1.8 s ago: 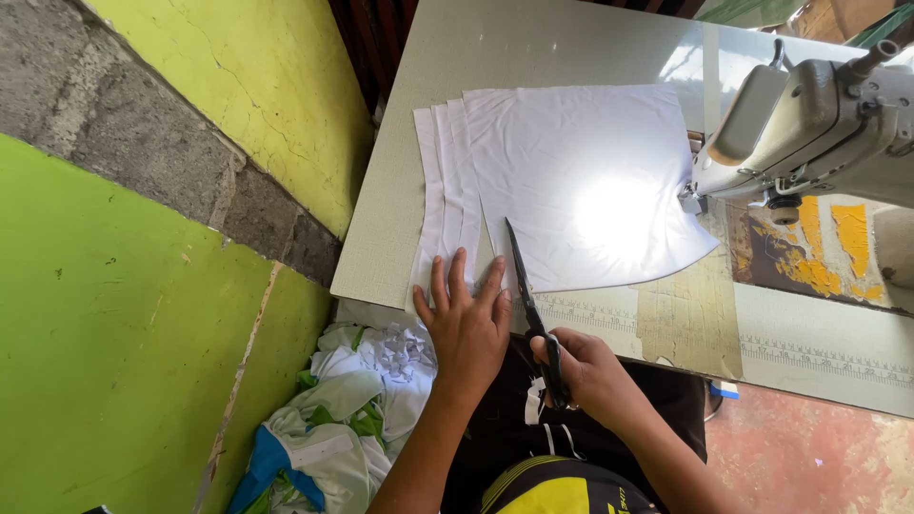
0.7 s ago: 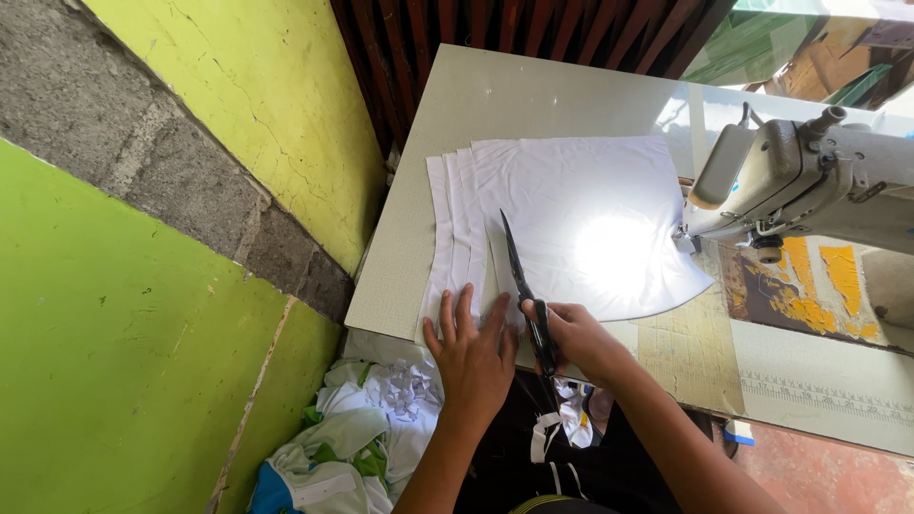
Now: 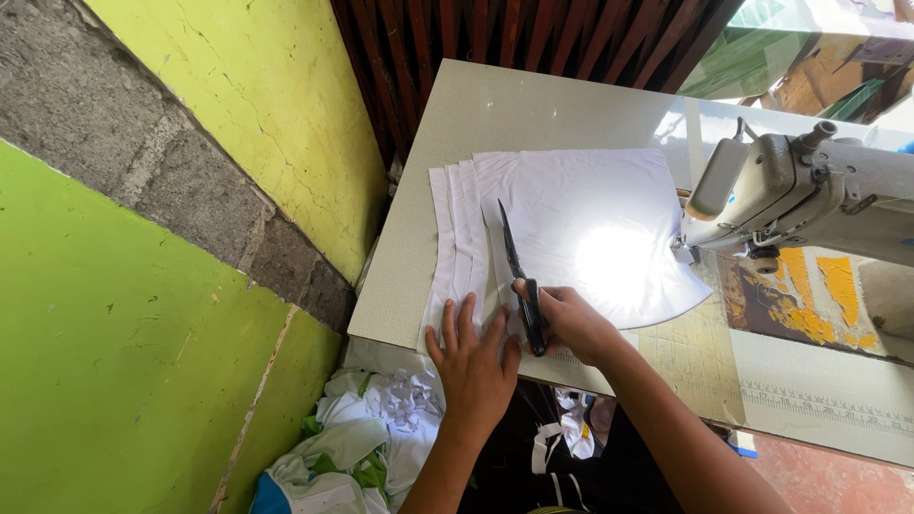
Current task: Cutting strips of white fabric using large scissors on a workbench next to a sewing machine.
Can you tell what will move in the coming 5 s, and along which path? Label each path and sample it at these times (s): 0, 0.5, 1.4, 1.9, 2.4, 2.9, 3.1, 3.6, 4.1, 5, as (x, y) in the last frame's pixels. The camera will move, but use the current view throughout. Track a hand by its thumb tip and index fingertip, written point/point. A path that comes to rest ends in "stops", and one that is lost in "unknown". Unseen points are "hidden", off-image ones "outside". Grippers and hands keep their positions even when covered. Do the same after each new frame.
large black scissors: (520, 278) (516, 268) (508, 236) (506, 232) (502, 214) (500, 207) (501, 207) (593, 353) (660, 427) (658, 455)
bunch of white fabric strips: (460, 247) (460, 247) (460, 247) (460, 247) (460, 247) (460, 247) (460, 247) (468, 251) (459, 285) hidden
left hand: (516, 340)/(507, 309) (515, 339)/(508, 307) (516, 338)/(508, 308) (518, 340)/(508, 311) (519, 341)/(508, 311) (517, 343)/(507, 312) (517, 342)/(508, 311) (490, 284)/(469, 251) (447, 318)/(452, 308) (395, 373)/(392, 356)
right hand: (518, 280)/(520, 319) (514, 269)/(519, 310) (501, 234)/(511, 273) (499, 231)/(504, 265) (493, 211)/(501, 250) (491, 200)/(502, 239) (495, 202)/(501, 234) (602, 394)/(608, 417) (672, 478)/(664, 490) outside/(650, 510)

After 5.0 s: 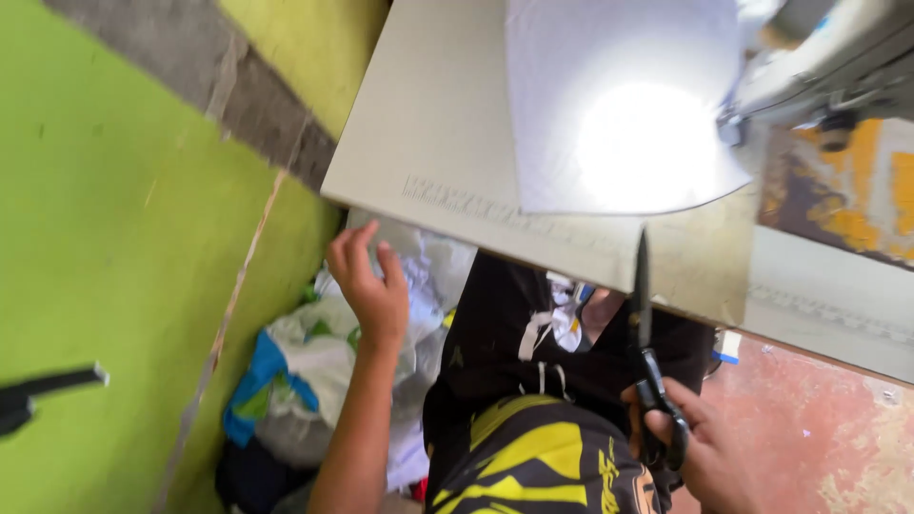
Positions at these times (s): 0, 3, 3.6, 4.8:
large black scissors: (647, 350) hidden (530, 335) (515, 338)
left hand: (378, 244)/(376, 225) (500, 210)/(494, 171) (477, 221)/(482, 211) (486, 234)/(488, 222)

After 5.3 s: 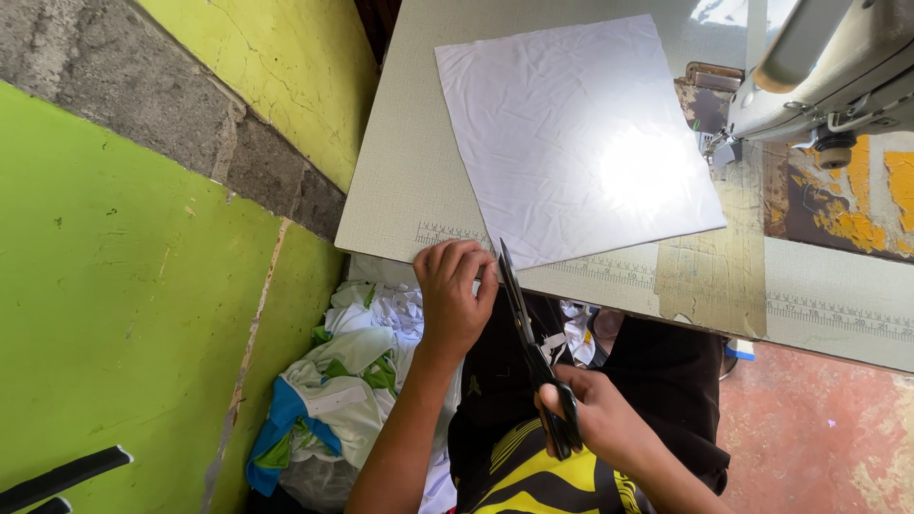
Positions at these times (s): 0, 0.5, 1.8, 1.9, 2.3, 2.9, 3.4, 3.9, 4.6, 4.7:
large black scissors: (533, 351) (524, 318) (513, 280) (511, 265) (508, 257) (504, 229) (494, 195) (490, 188) (483, 158) (482, 146)
right hand: (536, 386)/(547, 410) (521, 351)/(538, 376) (506, 298)/(517, 330) (506, 279)/(511, 314) (498, 272)/(508, 302) (492, 236)/(504, 271) (487, 192)/(505, 238) (482, 188)/(495, 235) (471, 149)/(491, 200) (470, 133)/(489, 188)

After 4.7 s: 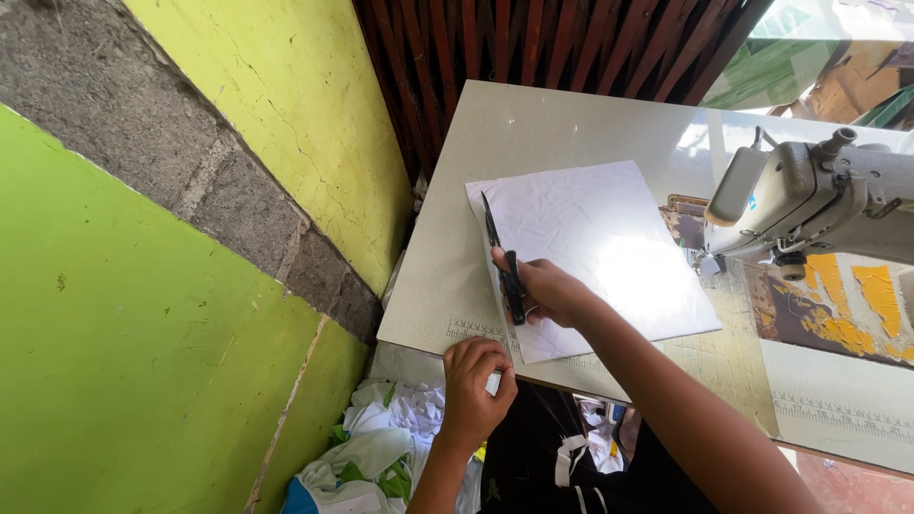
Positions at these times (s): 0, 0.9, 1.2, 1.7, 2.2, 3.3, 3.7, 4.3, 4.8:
large black scissors: (501, 260) (497, 242) (495, 235) (561, 324) (628, 461) (574, 463) (576, 457) (568, 452) (566, 453)
narrow white fabric strip: (491, 276) (493, 276) (495, 279) (503, 335) (603, 473) hidden hidden hidden hidden
left hand: (509, 370)/(507, 371) (510, 371)/(508, 374) (509, 371)/(508, 374) (535, 445)/(535, 444) (593, 481)/(606, 486) (521, 356)/(512, 323) stops
right hand: (492, 250)/(507, 293) (485, 236)/(507, 273) (481, 224)/(501, 263) (573, 353)/(577, 382) outside (584, 498)/outside (581, 494)/outside (571, 491)/outside (564, 496)/outside

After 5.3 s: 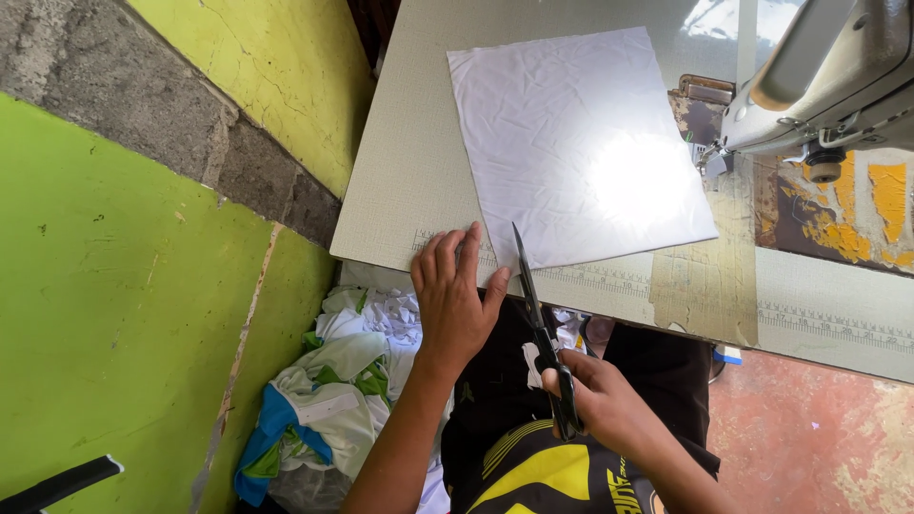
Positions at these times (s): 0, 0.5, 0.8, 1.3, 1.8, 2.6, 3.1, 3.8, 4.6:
large black scissors: (543, 336) (540, 314) (536, 306) (533, 282) (530, 278) (521, 241) (518, 236) (513, 212) (502, 167)
left hand: (505, 268)/(477, 224) (505, 268)/(477, 224) (506, 267)/(477, 224) (505, 267)/(496, 230) stops
right hand: (541, 370)/(549, 389) (540, 342)/(554, 368) (536, 334)/(548, 356) (532, 303)/(541, 334) (527, 300)/(538, 328) (518, 253)/(519, 286) (512, 245)/(515, 279) (510, 219)/(514, 253) (495, 169)/(503, 212)

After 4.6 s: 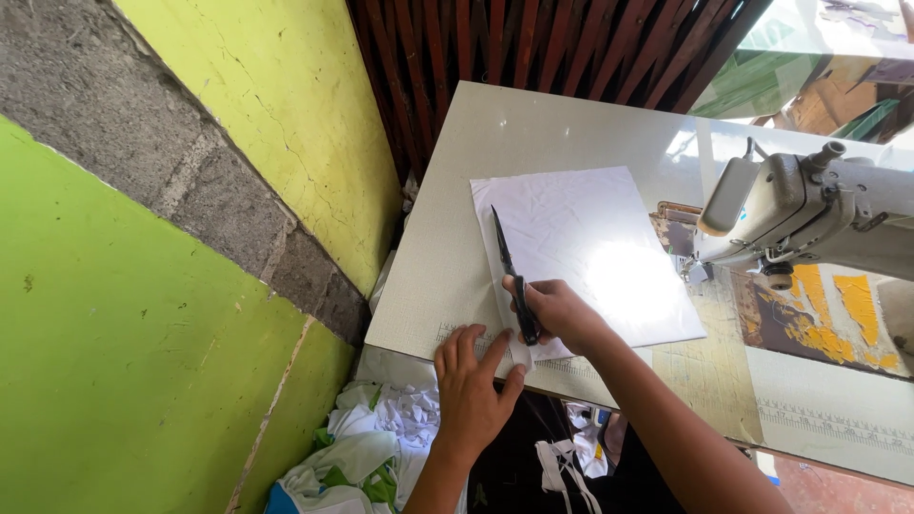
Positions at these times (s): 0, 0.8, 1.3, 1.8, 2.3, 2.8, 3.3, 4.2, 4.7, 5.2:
large black scissors: (511, 276) (506, 258) (503, 247) (501, 242) (499, 234) (515, 238) (595, 454) (567, 451) (566, 453) (562, 425)
left hand: (519, 364)/(510, 333) (519, 365)/(509, 334) (519, 367)/(509, 335) (519, 368)/(509, 335) (519, 368)/(509, 336) (510, 367)/(500, 330) (478, 347)/(476, 329) (523, 356)/(509, 323) (522, 357)/(502, 322) (522, 358)/(499, 322)
right hand: (505, 277)/(513, 313) (499, 256)/(507, 292) (498, 245)/(506, 282) (494, 240)/(504, 276) (487, 233)/(502, 268) (520, 243)/(517, 276) (620, 504)/outside (569, 488)/(587, 513) (565, 491)/outside (565, 457)/(577, 483)

